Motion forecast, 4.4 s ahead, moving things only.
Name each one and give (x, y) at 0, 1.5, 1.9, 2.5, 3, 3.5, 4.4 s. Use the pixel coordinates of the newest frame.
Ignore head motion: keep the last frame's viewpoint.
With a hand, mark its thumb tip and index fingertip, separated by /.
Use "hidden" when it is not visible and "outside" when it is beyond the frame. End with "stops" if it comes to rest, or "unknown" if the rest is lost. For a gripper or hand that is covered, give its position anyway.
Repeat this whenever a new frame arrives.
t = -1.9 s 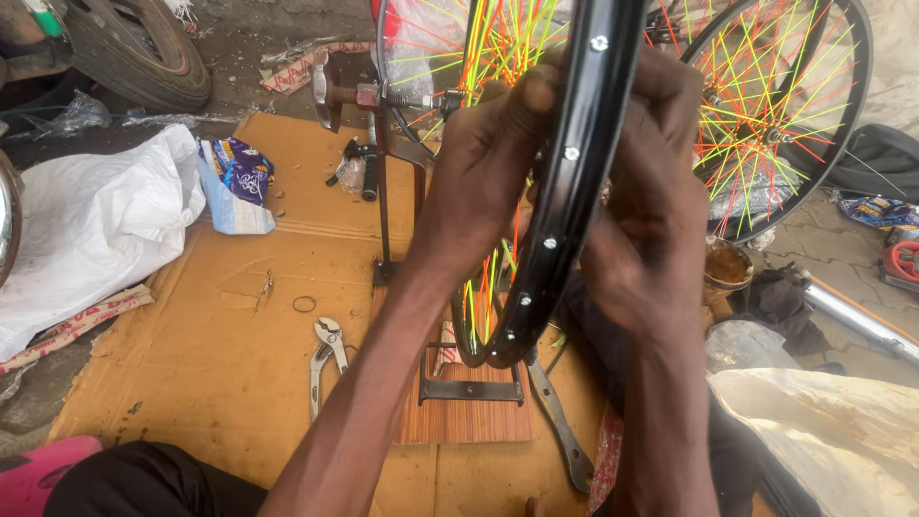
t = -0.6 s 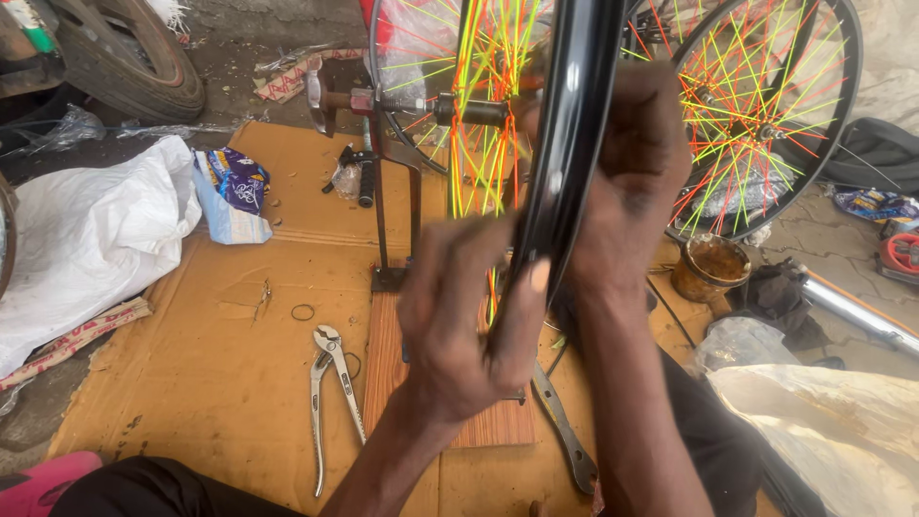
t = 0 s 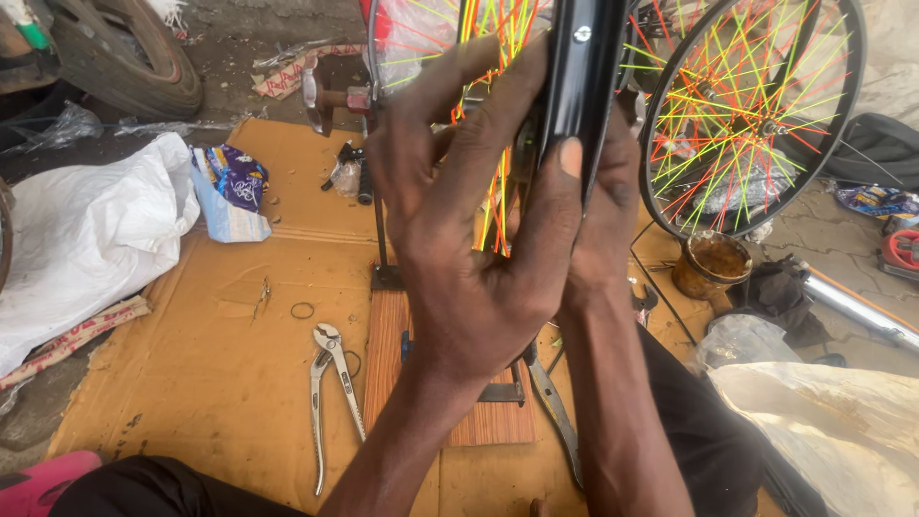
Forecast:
black bicycle wheel with neon spokes: (553, 144) (543, 176) (545, 174) (533, 192) (488, 202) (494, 208) (507, 211)
round silver spoke wrench: hidden (514, 149) (526, 134) (550, 359) (532, 392) stops
left hand: (562, 158)/(530, 79) (439, 104)/(544, 121) (490, 113)/(517, 152) (566, 195)/(538, 85) (396, 302)/(422, 294) (429, 330)/(437, 288) (442, 302)/(435, 199)
right hand: (551, 131)/(552, 97) (486, 174)/(571, 127) (539, 182)/(569, 160) (519, 376)/(533, 368) (500, 414)/(514, 400) stops

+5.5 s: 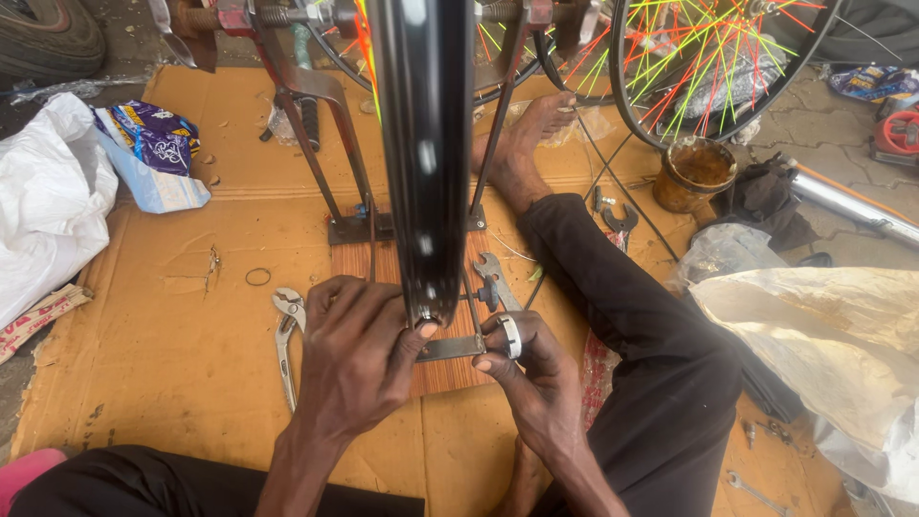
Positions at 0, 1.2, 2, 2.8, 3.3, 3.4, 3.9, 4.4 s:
black bicycle wheel with neon spokes: (424, 144) (416, 143) (393, 141) (400, 138) (408, 129) (412, 127) (448, 66) (462, 29)
round silver spoke wrench: (511, 336) (508, 333) (505, 338) (516, 312) (503, 295) (500, 293) (478, 194) (437, 12)
left hand: (430, 317)/(422, 307) (418, 323)/(416, 293) (423, 331)/(415, 318) (427, 329)/(416, 307) (430, 326)/(422, 315) (432, 325)/(425, 312) (450, 239)/(376, 132) (468, 149)/outside
right hand: (476, 364)/(488, 347) (473, 360)/(484, 346) (471, 364)/(481, 349) (498, 341)/(524, 291) (484, 321)/(514, 271) (482, 320)/(509, 270) (463, 136)/(457, 85) (448, 3)/outside

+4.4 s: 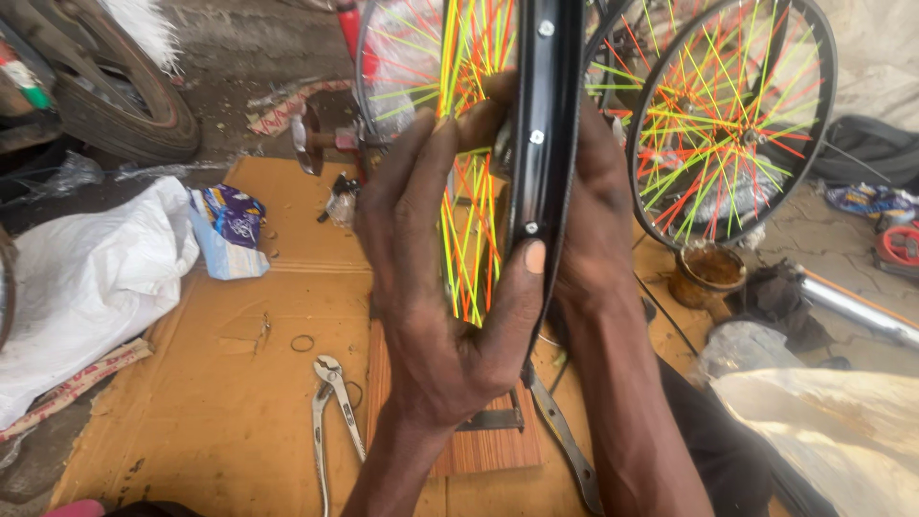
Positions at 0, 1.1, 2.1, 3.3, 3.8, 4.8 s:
black bicycle wheel with neon spokes: (524, 165) (534, 180) (523, 183) (535, 189) (526, 180) (531, 155)
round silver spoke wrench: (503, 149) (513, 148) (602, 151) hidden hidden (511, 145)
left hand: (527, 251)/(438, 146) (487, 109)/(555, 140) (564, 348)/(485, 234) (496, 123)/(552, 155) (483, 121)/(542, 133) (538, 201)/(476, 114)
right hand: (512, 145)/(507, 100) (509, 201)/(516, 111) (567, 187)/(602, 148) (512, 202)/(528, 122) (505, 233)/(518, 140) (534, 191)/(543, 152)

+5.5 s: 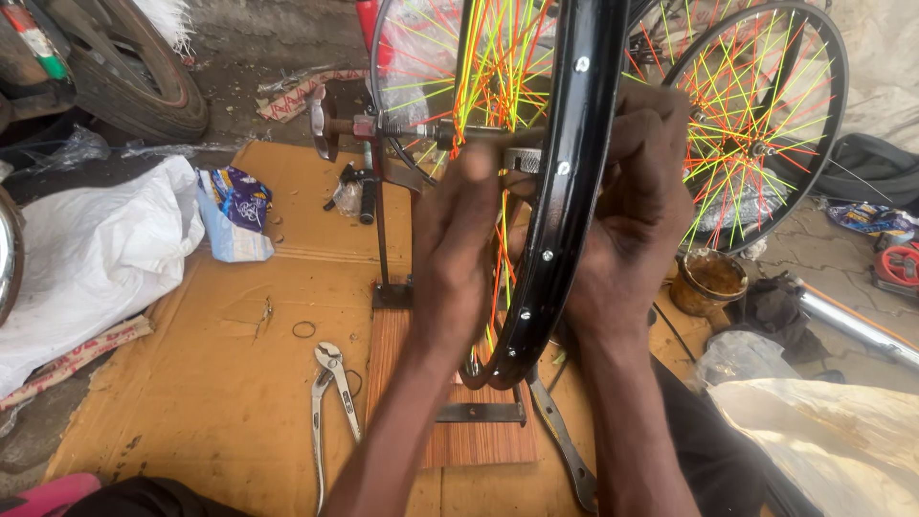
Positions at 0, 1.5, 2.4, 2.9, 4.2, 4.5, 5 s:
black bicycle wheel with neon spokes: (546, 187) (555, 145) (548, 192) (541, 188) (525, 208) (488, 219) (488, 228)
round silver spoke wrench: (523, 159) hidden (525, 159) (520, 172) (578, 320) (541, 416) (528, 422)
left hand: (468, 162)/(542, 149) (557, 201)/(529, 125) (501, 161)/(545, 141) (453, 120)/(549, 143) (479, 354)/(504, 304) (385, 293)/(428, 298) (418, 336)/(436, 307)
right hand: (515, 194)/(560, 169) (549, 154)/(554, 143) (518, 179)/(579, 169) (489, 197)/(558, 137) (553, 341)/(559, 328) (512, 425)/(537, 429) (499, 431)/(530, 429)

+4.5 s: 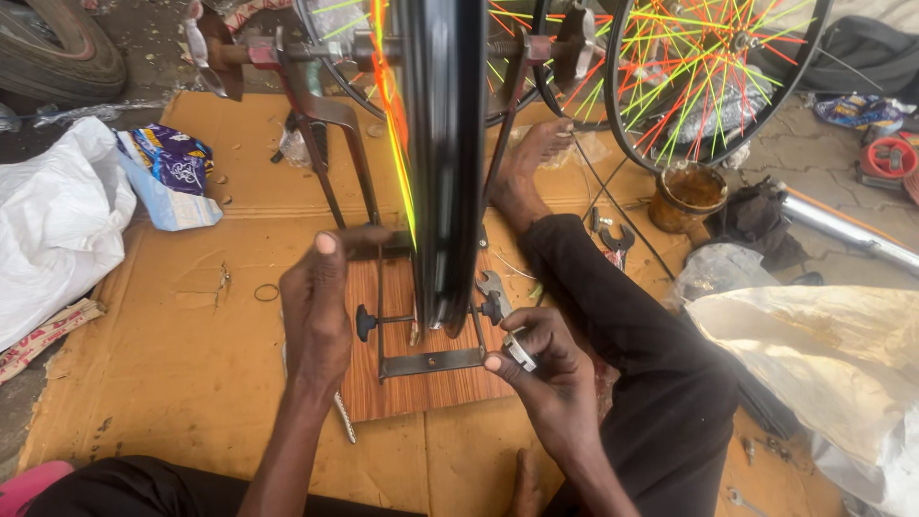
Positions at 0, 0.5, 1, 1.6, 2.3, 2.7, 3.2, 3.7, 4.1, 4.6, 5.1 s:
black bicycle wheel with neon spokes: (438, 151) (432, 160) (443, 155) (472, 155) (493, 148) (477, 159) (454, 164) (439, 164) stops
round silver spoke wrench: (518, 352) (506, 360) (508, 358) (522, 351) (524, 351) (537, 350) (540, 311) (534, 312) (533, 323) (520, 321) (518, 330)
left hand: (330, 246)/(386, 246) (363, 289)/(388, 255) (367, 292)/(397, 264) (382, 262)/(408, 216) (369, 256)/(377, 313) (357, 264)/(381, 245) (384, 300)/(395, 261) (351, 234)/(342, 131) (371, 202)/(354, 96) (397, 290)/(442, 269) (365, 273)/(392, 254)
right hand: (491, 364)/(516, 364) (479, 371)/(509, 366) (482, 370)/(505, 364) (495, 363)/(517, 360) (500, 362)/(519, 360) (516, 349)/(530, 352) (558, 306)/(533, 324) (549, 312)/(520, 326) (552, 313)/(530, 334) (528, 318)/(512, 336) (517, 326)/(504, 338)

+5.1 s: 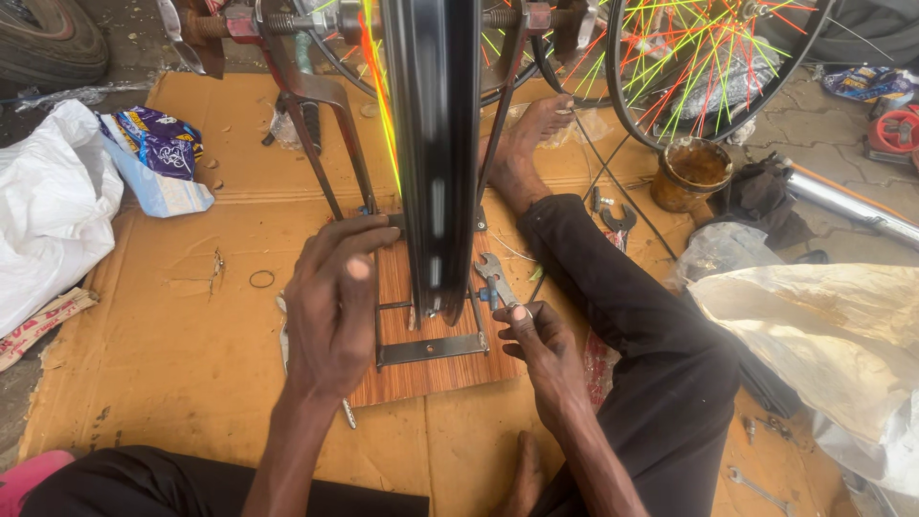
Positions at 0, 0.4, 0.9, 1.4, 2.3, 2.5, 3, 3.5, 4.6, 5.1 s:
black bicycle wheel with neon spokes: (431, 144) (425, 142) (432, 144) (424, 147) (425, 148) (424, 150) (431, 149) (418, 148) (382, 146) (388, 137)
round silver spoke wrench: (518, 313) (524, 294) (523, 297) (525, 303) (525, 310) (524, 310) (520, 311) (522, 305) (501, 282) (497, 279)
left hand: (359, 257)/(387, 237) (389, 318)/(400, 251) (368, 268)/(339, 133) (316, 242)/(389, 265) (430, 320)/(421, 314) (431, 318)/(427, 309) (435, 327)/(411, 303) (430, 329)/(430, 309) (419, 330)/(409, 306) (423, 322)/(419, 306)
right hand: (517, 309)/(504, 322) (528, 294)/(512, 304) (533, 294)/(513, 309) (531, 301)/(519, 314) (519, 306)/(512, 320) (519, 306)/(510, 320) (516, 306)/(508, 320) (526, 306)/(508, 315) (495, 309)/(529, 250) (488, 308)/(506, 254)

